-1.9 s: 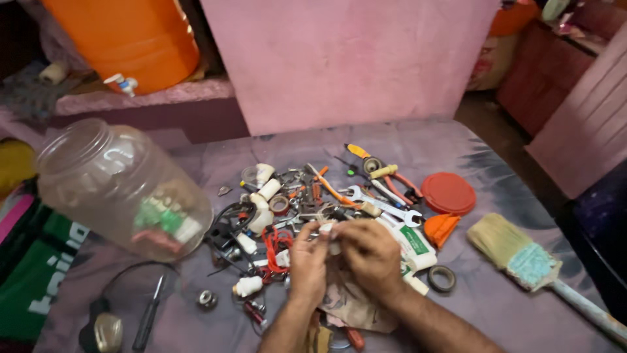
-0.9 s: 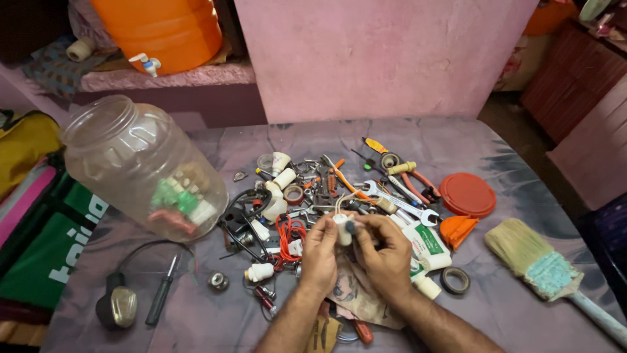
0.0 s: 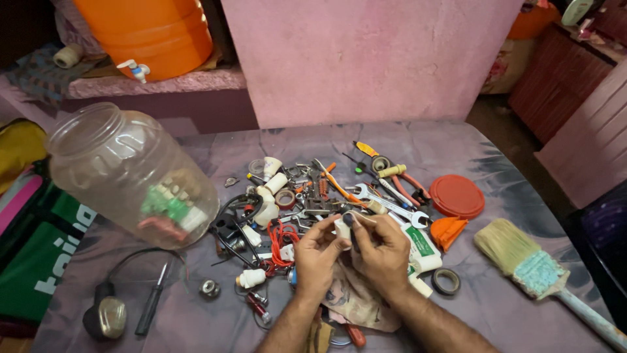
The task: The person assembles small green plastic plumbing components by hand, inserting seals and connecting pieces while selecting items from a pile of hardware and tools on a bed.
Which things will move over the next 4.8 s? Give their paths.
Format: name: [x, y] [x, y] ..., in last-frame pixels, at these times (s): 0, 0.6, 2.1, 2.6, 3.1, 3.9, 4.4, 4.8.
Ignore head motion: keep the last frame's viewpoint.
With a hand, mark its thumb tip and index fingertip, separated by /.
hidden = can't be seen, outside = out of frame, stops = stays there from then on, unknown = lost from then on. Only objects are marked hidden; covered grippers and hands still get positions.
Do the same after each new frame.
small white electrical component with wires and dark knob: [345, 227] [322, 221] [341, 239] [324, 232] [322, 233] [347, 251] [348, 243] [343, 248]
left hand: [346, 237]/[338, 215] [330, 229]/[321, 210] [333, 230]/[333, 225] [317, 224]/[322, 222] [313, 218]/[317, 212] [349, 236]/[348, 230] [347, 235]/[338, 220] [346, 236]/[340, 229]
right hand: [354, 228]/[354, 216] [342, 239]/[341, 226] [353, 238]/[348, 223] [339, 250]/[337, 239] [345, 244]/[340, 230] [359, 229]/[355, 226] [360, 227]/[359, 226] [352, 235]/[356, 230]

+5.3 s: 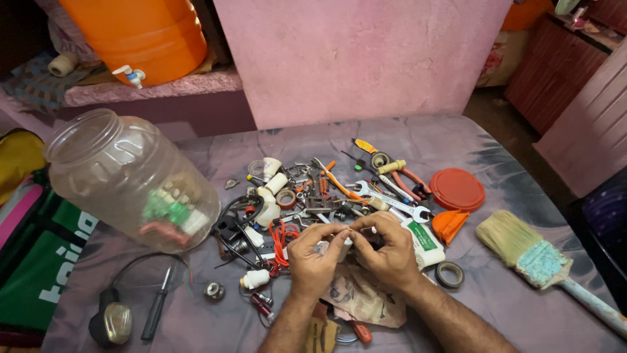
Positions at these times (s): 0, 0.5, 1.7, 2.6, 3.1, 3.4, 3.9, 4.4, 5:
left hand: [345, 233]/[342, 227] [344, 232]/[341, 226] [346, 231]/[344, 220] [348, 233]/[348, 223] [348, 237]/[344, 228] [350, 245]/[345, 238] [349, 243]/[348, 243] [335, 233]/[344, 243] [351, 241]/[350, 230]
right hand: [353, 236]/[356, 227] [355, 234]/[354, 224] [353, 233]/[355, 223] [360, 231]/[357, 229] [357, 234]/[357, 232] [360, 246]/[363, 239] [360, 247]/[361, 240] [361, 244]/[357, 234] [361, 238]/[362, 233]

